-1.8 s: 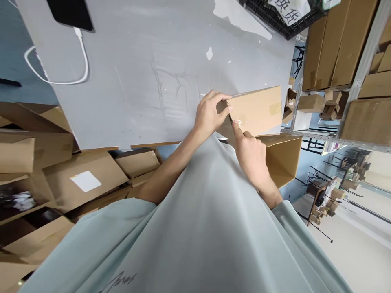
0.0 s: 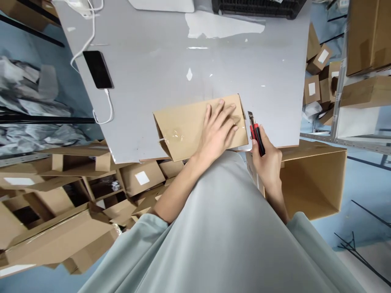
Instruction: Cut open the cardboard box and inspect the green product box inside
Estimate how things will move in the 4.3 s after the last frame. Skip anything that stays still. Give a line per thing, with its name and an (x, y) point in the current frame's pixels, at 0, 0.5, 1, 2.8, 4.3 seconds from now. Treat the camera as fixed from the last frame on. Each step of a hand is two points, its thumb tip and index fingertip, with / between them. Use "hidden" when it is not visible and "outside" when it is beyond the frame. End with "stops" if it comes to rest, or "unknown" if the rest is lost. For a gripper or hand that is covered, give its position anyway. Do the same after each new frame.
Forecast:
brown cardboard shipping box: (200, 127) (200, 126) (201, 124) (183, 122) (176, 117)
red and black utility knife: (257, 135) (246, 132) (244, 139) (253, 138) (253, 138)
left hand: (242, 128)/(244, 120) (238, 126)/(239, 118) (235, 123)/(236, 116) (126, 116)/(134, 113) (163, 137)/(168, 132)
right hand: (255, 141)/(256, 124) (252, 141)/(250, 123) (243, 149)/(242, 132) (215, 119)/(225, 114) (208, 90)/(216, 77)

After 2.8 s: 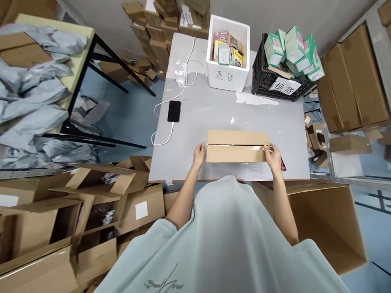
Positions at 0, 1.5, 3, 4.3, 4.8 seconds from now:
green and pink product box: hidden (239, 144) (233, 141) (259, 129) (265, 127)
left hand: (205, 140)/(206, 139) (234, 154)/(235, 151) (218, 162)/(210, 147) (249, 148)/(247, 141) (259, 145)/(248, 132)
right hand: (265, 146)/(266, 144) (267, 129)/(269, 123) (260, 145)/(261, 131) (280, 111)/(276, 102) (280, 113)/(281, 103)

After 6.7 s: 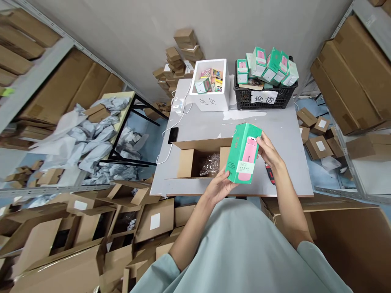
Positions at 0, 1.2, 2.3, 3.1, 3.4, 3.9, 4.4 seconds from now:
green and pink product box: (244, 153) (180, 153) (167, 148) (185, 142) (180, 142) (186, 142) (173, 170)
left hand: (231, 171)/(234, 160) (172, 177)/(180, 152) (155, 164)/(173, 157) (175, 160)/(185, 144) (171, 158)/(184, 149) (182, 156)/(187, 153) (170, 144)/(186, 147)
right hand: (255, 136)/(250, 128) (169, 134)/(188, 122) (155, 124)/(174, 111) (174, 118)/(193, 111) (170, 120)/(188, 113) (171, 136)/(178, 121) (171, 181)/(154, 174)

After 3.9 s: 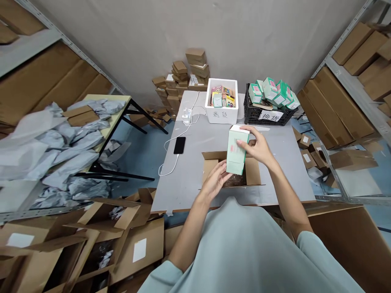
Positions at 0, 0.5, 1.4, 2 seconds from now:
green and pink product box: (237, 150) (226, 175) (237, 142) (225, 97)
left hand: (226, 163)/(228, 161) (218, 151)/(229, 155) (224, 143)/(227, 145) (225, 105)/(222, 104)
right hand: (237, 144)/(239, 132) (227, 185)/(221, 177) (246, 132)/(242, 132) (227, 105)/(230, 104)

